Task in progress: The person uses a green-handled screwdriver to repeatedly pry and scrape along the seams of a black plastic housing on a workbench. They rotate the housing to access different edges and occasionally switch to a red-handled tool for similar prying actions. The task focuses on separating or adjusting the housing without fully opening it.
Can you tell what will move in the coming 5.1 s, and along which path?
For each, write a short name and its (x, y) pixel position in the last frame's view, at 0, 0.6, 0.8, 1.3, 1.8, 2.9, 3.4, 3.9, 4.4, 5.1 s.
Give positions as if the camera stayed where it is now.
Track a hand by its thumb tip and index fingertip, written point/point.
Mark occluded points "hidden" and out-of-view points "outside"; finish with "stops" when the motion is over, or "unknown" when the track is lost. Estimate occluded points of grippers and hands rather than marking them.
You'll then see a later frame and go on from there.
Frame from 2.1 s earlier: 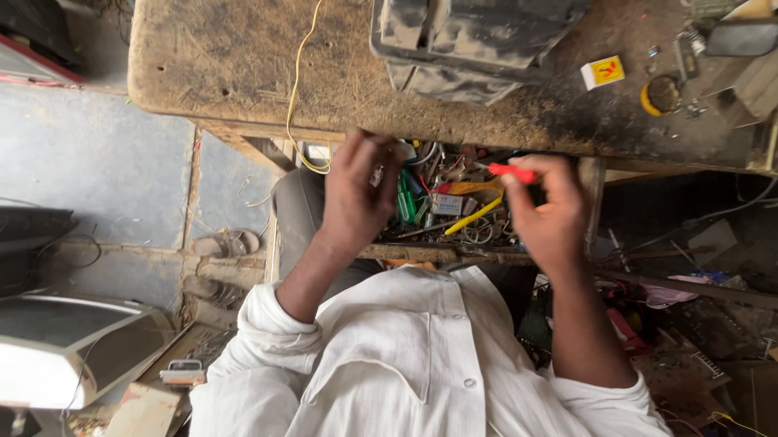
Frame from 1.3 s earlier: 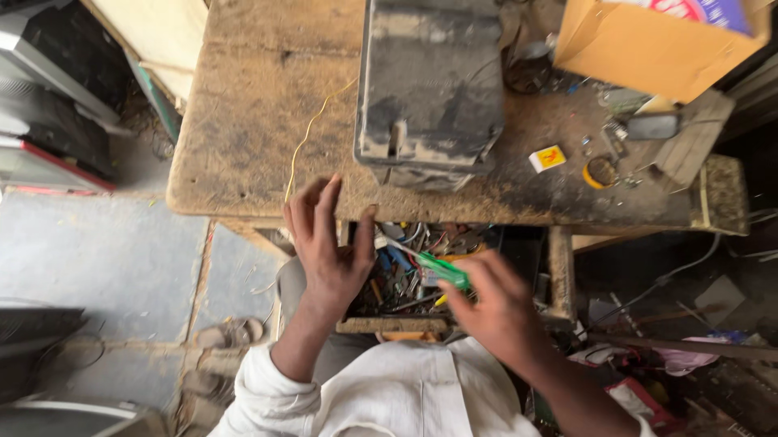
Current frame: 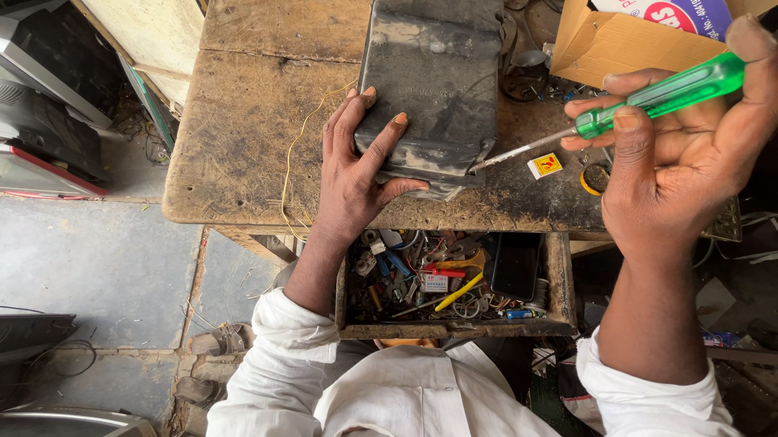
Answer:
green-handled screwdriver: (614, 117) (614, 118) (612, 116) (573, 87) (593, 61) (589, 35) (549, 63) (561, 70) (556, 75) (562, 72)
right hand: (629, 127)/(721, 77) (631, 116)/(725, 73) (624, 110)/(724, 54) (657, 4)/(618, 42) outside/(602, 74) outside (580, 42)/outside (588, 56)/outside (585, 35)/outside (590, 47)/outside

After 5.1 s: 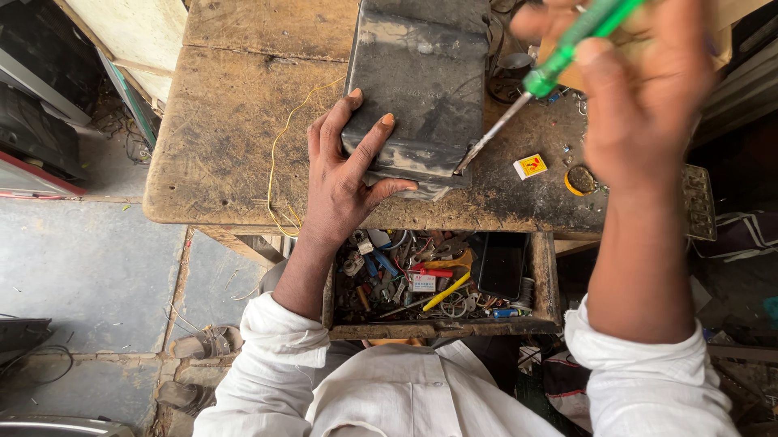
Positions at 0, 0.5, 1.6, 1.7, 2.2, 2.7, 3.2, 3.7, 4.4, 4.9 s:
green-handled screwdriver: (550, 73) (553, 75) (565, 75) (567, 82) (575, 97) (596, 108) (532, 167) (477, 184) (484, 188) (449, 219)
black plastic housing: (417, 92) (418, 94) (417, 93) (418, 93) (417, 91) (418, 92) (416, 95) (416, 117) (417, 84) (406, 71)
left hand: (414, 192)/(389, 119) (413, 192)/(390, 119) (413, 192)/(389, 118) (413, 192)/(389, 118) (413, 192)/(388, 118) (413, 193)/(388, 118) (413, 193)/(387, 119) (414, 190)/(386, 120) (407, 194)/(377, 116) (403, 196)/(315, 76)
right hand: (576, 49)/outside (596, 50)/outside (557, 74)/outside (562, 74)/outside (571, 100)/(667, 27) (600, 108)/(698, 48) (494, 165)/(510, 145) (455, 178)/(479, 185) (469, 183)/(476, 146) (440, 217)/(435, 181)

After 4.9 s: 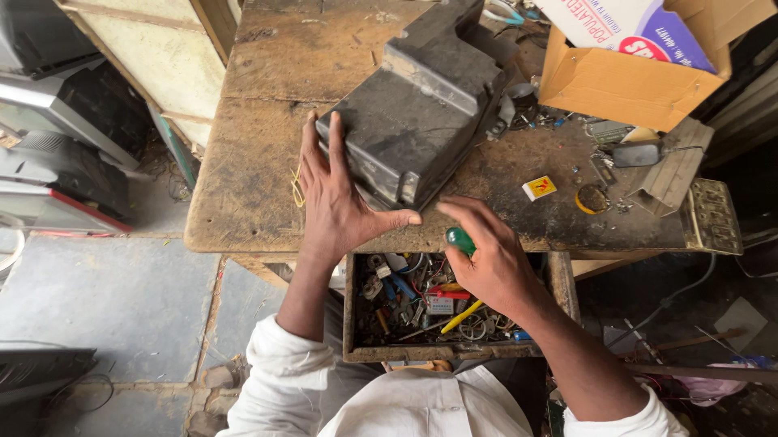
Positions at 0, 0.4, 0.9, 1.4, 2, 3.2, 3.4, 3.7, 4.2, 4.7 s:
green-handled screwdriver: (461, 242) (557, 198) (599, 156) (602, 97) (569, 82) (539, 90) (551, 103) (558, 100) (548, 91) (546, 90)
black plastic housing: (413, 109) (418, 105) (428, 110) (427, 111) (427, 111) (447, 116) stops
left hand: (416, 222)/(332, 118) (406, 213)/(323, 104) (359, 183)/(321, 88) (341, 168)/(325, 105) (332, 155)/(323, 107) (328, 125)/(332, 96) (328, 128)/(334, 102) (327, 127)/(334, 100) stops
right hand: (452, 241)/(445, 206) (543, 191)/(552, 151) (585, 147)/(641, 104) (602, 83)/(698, 35) (588, 36)/(626, 17) (551, 55)/(569, 28) (562, 78)/(595, 28) (571, 82)/(601, 30) (572, 57)/(595, 9) (592, 62)/(604, 5)

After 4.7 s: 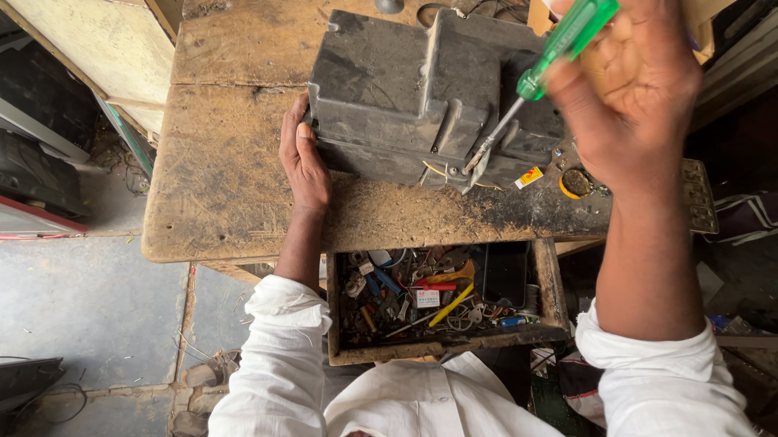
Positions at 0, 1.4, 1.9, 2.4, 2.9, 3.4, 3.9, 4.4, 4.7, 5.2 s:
green-handled screwdriver: (537, 78) (554, 89) (548, 86) (548, 89) (588, 84) (550, 98) (539, 101) (523, 87) (519, 88) (507, 80)
left hand: (299, 113)/(306, 81) (464, 181)/(447, 137) (461, 171)/(454, 138) (460, 167)/(454, 140) (465, 165)/(443, 139) (453, 232)/(423, 186) (468, 206)/(442, 148) (458, 193)/(386, 137) (405, 150)/(388, 107) (406, 138)/(386, 94)
right hand: (587, 46)/outside (568, 57)/outside (553, 56)/(597, 2) (550, 68)/(603, 10) (608, 65)/(693, 16) (557, 79)/(639, 22) (548, 80)/(618, 22) (532, 44)/outside outside/(556, 4) (553, 8)/outside

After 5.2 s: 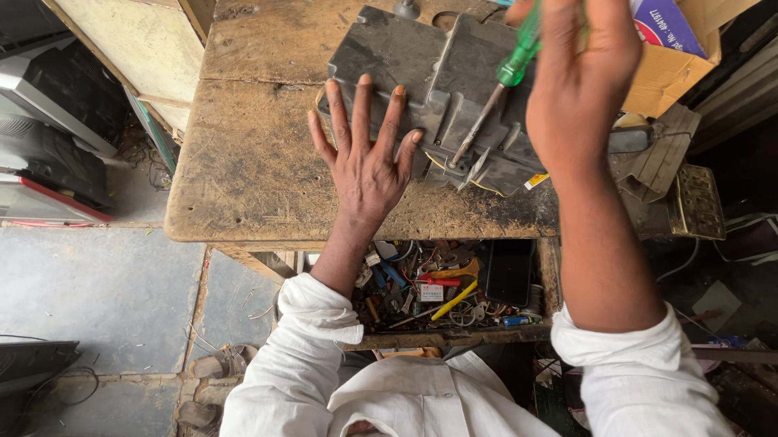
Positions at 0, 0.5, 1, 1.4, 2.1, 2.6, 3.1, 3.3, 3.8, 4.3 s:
green-handled screwdriver: (511, 73) (517, 76) (513, 80) (513, 77) (514, 80) (513, 82) (512, 80) (510, 76) (512, 83) (513, 92)
small gray plastic fragment: (474, 169) (474, 169) (474, 169) (474, 160) (475, 169) (474, 172) (473, 169) (472, 170) (468, 197) (441, 235)
left hand: (417, 133)/(399, 92) (420, 131)/(400, 91) (445, 162)/(407, 130) (472, 174)/(452, 153) (471, 186)/(436, 145) (465, 186)/(430, 150) (468, 187)/(433, 157) (466, 186)/(432, 157) (462, 211)/(433, 177) (438, 246)/(428, 213)
right hand: (553, 7)/outside (530, 33)/(547, 4) (518, 50)/(545, 8) (524, 51)/outside (524, 45)/outside (514, 51)/outside (519, 55)/outside (514, 50)/outside (528, 67)/outside (534, 66)/(565, 37)

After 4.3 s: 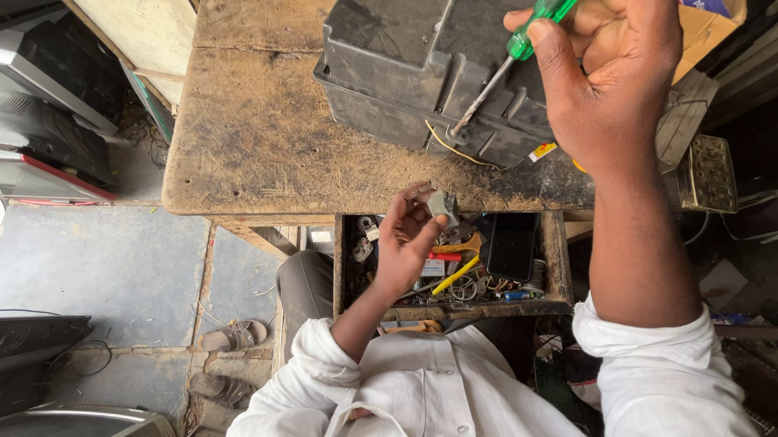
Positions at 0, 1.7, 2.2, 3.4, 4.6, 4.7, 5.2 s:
green-handled screwdriver: (519, 49) (534, 45) (530, 42) (570, 39) (597, 33) (596, 33) (591, 26)
left hand: (439, 219)/(429, 186) outside (431, 175)/(413, 146) (460, 130)/(454, 121) (419, 151)/(382, 107) (411, 137)/(365, 91) (409, 115)/(353, 53)
right hand: (542, 19)/outside (542, 22)/(527, 26) (537, 15)/outside (583, 24)/outside (606, 17)/outside (605, 18)/outside (590, 16)/outside

